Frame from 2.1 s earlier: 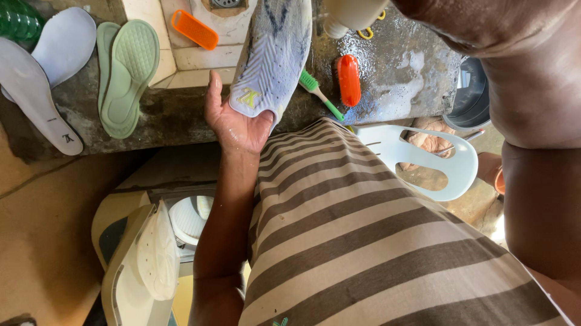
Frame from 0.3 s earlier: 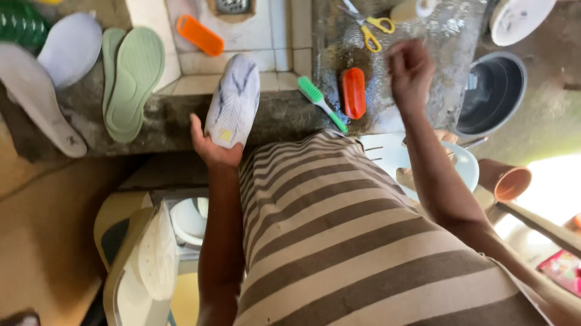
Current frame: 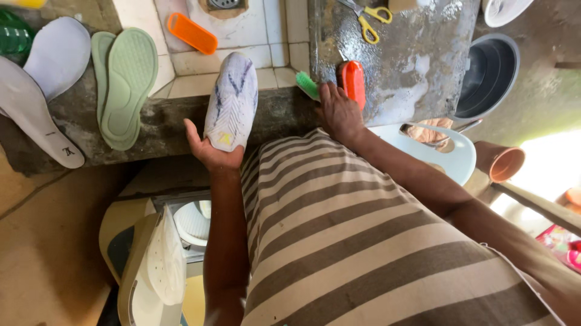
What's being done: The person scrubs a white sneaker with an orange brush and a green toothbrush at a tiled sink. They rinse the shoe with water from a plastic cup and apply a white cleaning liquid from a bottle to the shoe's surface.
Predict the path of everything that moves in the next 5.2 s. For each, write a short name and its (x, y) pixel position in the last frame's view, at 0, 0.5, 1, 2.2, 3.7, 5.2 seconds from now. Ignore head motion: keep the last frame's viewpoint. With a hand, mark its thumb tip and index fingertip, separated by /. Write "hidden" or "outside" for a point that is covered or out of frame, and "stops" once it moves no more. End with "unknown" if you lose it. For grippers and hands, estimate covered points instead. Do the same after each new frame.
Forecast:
white sneaker: (231, 101) (227, 104) (227, 105) (244, 101) (247, 109) (246, 116)
green and white toothbrush-style brush: (313, 91) hidden hidden (247, 127) (254, 134) (278, 65)
left hand: (185, 120)/(218, 95) (187, 120)/(214, 100) (186, 121)/(213, 100) (195, 111)/(228, 90) (192, 116)/(233, 93) (289, 145)/(260, 110)
right hand: (317, 105)/(323, 85) outside unknown

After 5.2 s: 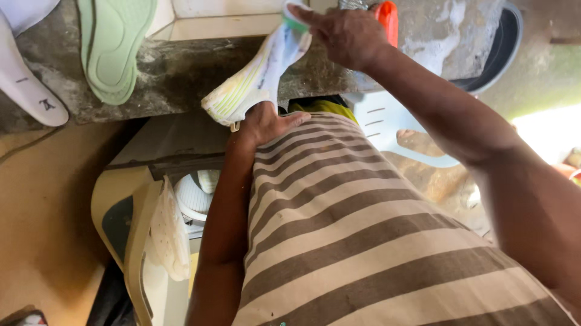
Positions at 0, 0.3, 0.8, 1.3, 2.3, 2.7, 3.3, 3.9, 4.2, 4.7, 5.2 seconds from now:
white sneaker: (254, 80) (247, 83) (257, 54) (242, 51) (260, 53) (262, 59) (259, 69) (262, 68) (264, 61) stops
green and white toothbrush-style brush: (301, 18) (267, 58) (285, 18) (265, 98) (275, 57) (296, 8) (281, 23) (266, 39) (283, 37) (286, 33) (270, 46)
left hand: (301, 115)/(269, 74) (298, 120)/(267, 81) (190, 70)/(248, 49) (157, 43)/(203, 39) (197, 49)/(258, 41) (202, 54)/(258, 49) (200, 71)/(246, 56) (199, 70)/(252, 54) (201, 66)/(253, 51) (201, 64)/(250, 49) (202, 61)/(249, 49)
right hand: (302, 49)/(278, 27) (291, 62)/(258, 42) (295, 77)/(271, 37) (294, 80)/(260, 73) (306, 63)/(273, 40) (308, 60)/(279, 21) (287, 20)/outside (298, 78)/(264, 44) (302, 84)/(275, 51) (311, 80)/(278, 49) (299, 71)/(274, 37)

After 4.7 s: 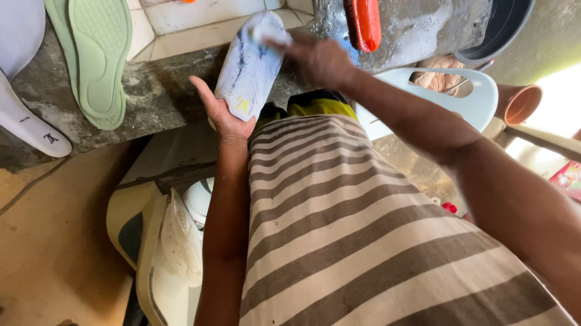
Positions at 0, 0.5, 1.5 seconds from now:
green and white toothbrush-style brush: (274, 37) (257, 54) (256, 85)
right hand: (305, 80)/(268, 54) (290, 73)/(259, 45) (291, 91)/(262, 67)

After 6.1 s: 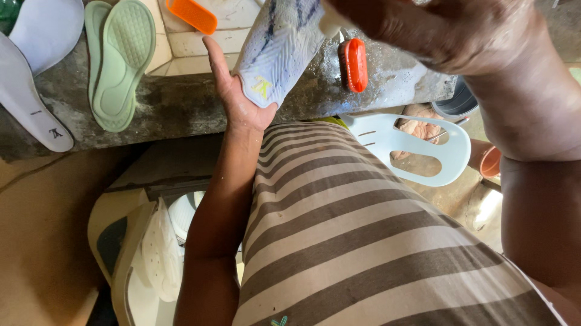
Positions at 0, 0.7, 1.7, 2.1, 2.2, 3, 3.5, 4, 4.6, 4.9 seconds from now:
white sneaker: (280, 50) (264, 42) (272, 28) (289, 30) (289, 32) (230, 94) (232, 99) (235, 104) (234, 103) (239, 104)
red-orange scrub brush: (354, 65) (354, 65) (354, 65) (354, 65) (354, 65) (354, 65) (354, 65) (288, 86) (206, 112) (224, 93)
bottle of white cleaning liquid: hidden outside outside (372, 6) (388, 10) (427, 19) (415, 20) stops
left hand: (205, 48)/(269, 27) (190, 48)/(254, 22) (187, 25)/outside (202, 36)/(275, 9) (206, 37)/(277, 12) (167, 112)/(217, 90) (176, 116)/(216, 97) (216, 129)/(194, 112) (184, 131)/(215, 103) (187, 119)/(225, 94)

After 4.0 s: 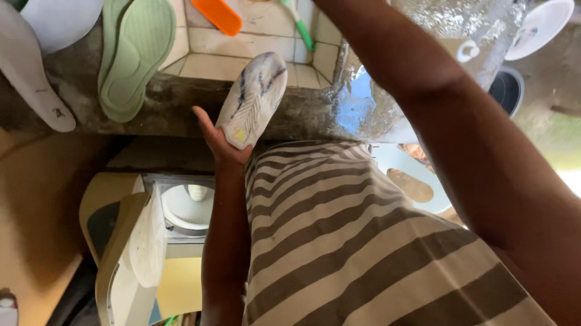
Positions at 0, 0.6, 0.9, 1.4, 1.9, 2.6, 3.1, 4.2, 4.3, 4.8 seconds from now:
white sneaker: (252, 100) (251, 99) (256, 101) (259, 97) (258, 99) (265, 95) (253, 116) (267, 89) (265, 97) (246, 82)
red-orange scrub brush: (321, 102) (233, 110) (248, 90) (241, 120) (268, 84) (271, 88) (249, 101) (252, 127) (275, 92) (254, 123)
left hand: (229, 123)/(208, 101) (196, 119)/(230, 94) (200, 107)/(244, 88) (202, 103)/(246, 84) (203, 101)/(251, 84) (212, 96)/(262, 80) (234, 118)/(268, 103) (201, 106)/(256, 97) (201, 104)/(259, 89) (176, 69)/(217, 58)
right hand: (268, 29)/(267, 2) (242, 110)/(245, 80) (257, 83)/(271, 67) (253, 105)/(260, 78) (253, 96)/(266, 71) (269, 100)/(279, 72) (253, 95)/(259, 82) (262, 119)/(264, 96) (268, 101)/(278, 82) (251, 109)/(250, 86)

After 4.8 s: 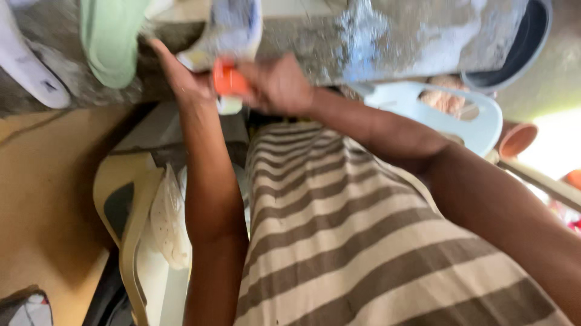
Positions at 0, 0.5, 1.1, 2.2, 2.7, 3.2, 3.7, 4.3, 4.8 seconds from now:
white sneaker: (227, 38) (222, 49) (234, 52) (229, 50) (223, 53) (225, 60) (236, 56) (247, 42) (242, 53)
red-orange scrub brush: (231, 79) (231, 79) (232, 79) outside hidden hidden hidden (202, 67) outside
left hand: (143, 34)/(188, 14) (142, 40)/(210, 16) (163, 59)/(219, 37) (166, 72)/(221, 43) (164, 68)/(219, 38) (162, 78)/(216, 44) (178, 69)/(226, 49) (181, 80)/(218, 53) (176, 76)/(233, 44)
right hand: (233, 67)/(226, 39) (252, 28)/(249, 15) (235, 56)/(233, 30) (232, 13)/outside (232, 21)/outside unknown

